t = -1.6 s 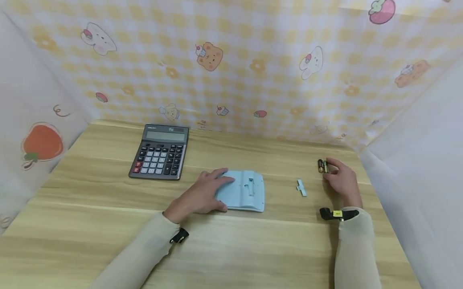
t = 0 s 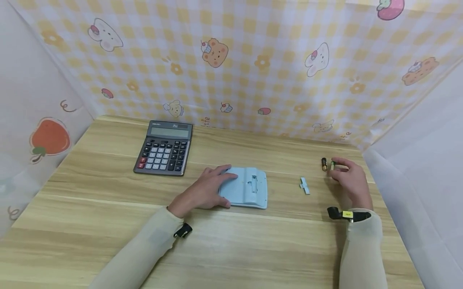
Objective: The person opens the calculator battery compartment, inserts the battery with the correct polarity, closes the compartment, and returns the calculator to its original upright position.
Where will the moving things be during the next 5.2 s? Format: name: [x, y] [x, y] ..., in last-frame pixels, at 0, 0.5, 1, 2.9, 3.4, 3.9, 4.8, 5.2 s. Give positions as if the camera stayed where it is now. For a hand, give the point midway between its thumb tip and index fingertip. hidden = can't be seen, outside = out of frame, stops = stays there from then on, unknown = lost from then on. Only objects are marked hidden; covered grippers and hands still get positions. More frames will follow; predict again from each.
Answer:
green and yellow battery: [332, 166] [323, 164] [311, 164] [274, 173] [265, 178] [260, 183] [256, 181] [255, 182]
right hand: [330, 166] [321, 164] [309, 164] [273, 175] [264, 179] [260, 181] [255, 176] [255, 175]

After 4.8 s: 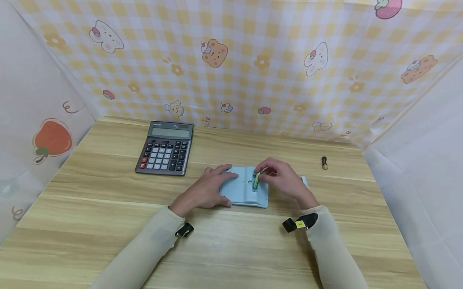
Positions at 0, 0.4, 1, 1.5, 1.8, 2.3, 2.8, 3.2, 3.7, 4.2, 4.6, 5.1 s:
right hand: [255, 175] [256, 175] [256, 176] [255, 175] [254, 175] [254, 176] [253, 177] [253, 178] [253, 179] [256, 178] [281, 172] [300, 182]

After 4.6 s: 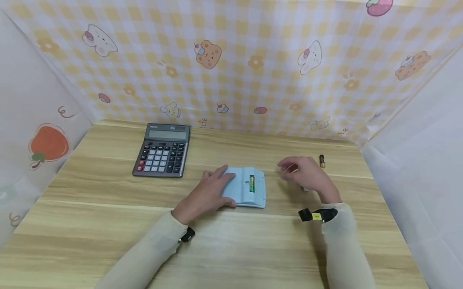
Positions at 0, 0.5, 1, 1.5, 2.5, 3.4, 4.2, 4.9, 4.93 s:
light blue battery cover: [303, 183] [303, 183] [302, 182] [302, 181] [285, 172] [260, 178] [255, 182] stops
right hand: [279, 172] [297, 181] [300, 185] [301, 185] [282, 175] [256, 180] [250, 183] stops

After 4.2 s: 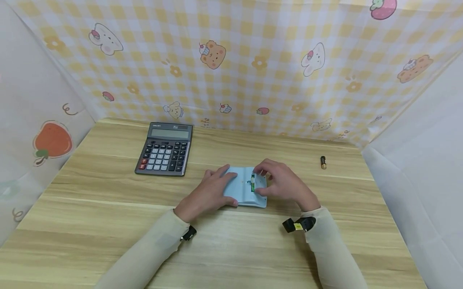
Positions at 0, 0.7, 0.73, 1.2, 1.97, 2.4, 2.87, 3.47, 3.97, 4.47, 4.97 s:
right hand: [252, 183] [252, 184] [252, 184] [251, 185] [252, 187] [252, 187] [252, 187] [262, 173] [261, 175] [260, 176] [264, 173]

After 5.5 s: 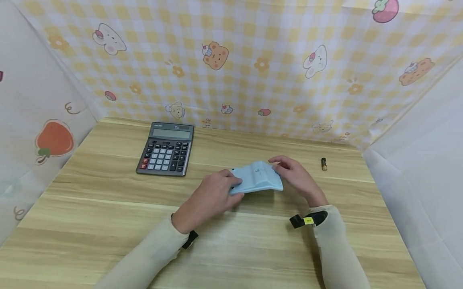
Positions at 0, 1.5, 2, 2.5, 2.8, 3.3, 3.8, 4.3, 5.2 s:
left hand: [240, 189] [232, 174] [230, 178] stops
right hand: [269, 165] [278, 155] [274, 154] [273, 158] [271, 158] [269, 159] [268, 160] [267, 161] [264, 161]

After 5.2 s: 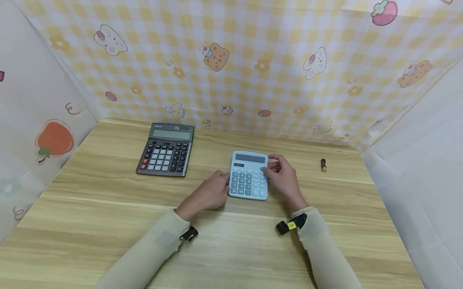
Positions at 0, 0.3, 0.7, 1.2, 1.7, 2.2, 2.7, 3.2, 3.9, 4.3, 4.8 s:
light blue calculator: [249, 175] [248, 175] [249, 175] [249, 175] [252, 173] [262, 168] stops
left hand: [227, 179] [227, 179] [227, 179] [227, 179] [231, 179] [242, 173] [240, 178] [206, 170] [140, 159] [139, 164] [144, 168]
right hand: [264, 162] [264, 162] [264, 162] [263, 162] [267, 161] [278, 157] [280, 157] [261, 158] [209, 144] [200, 136] [191, 131]

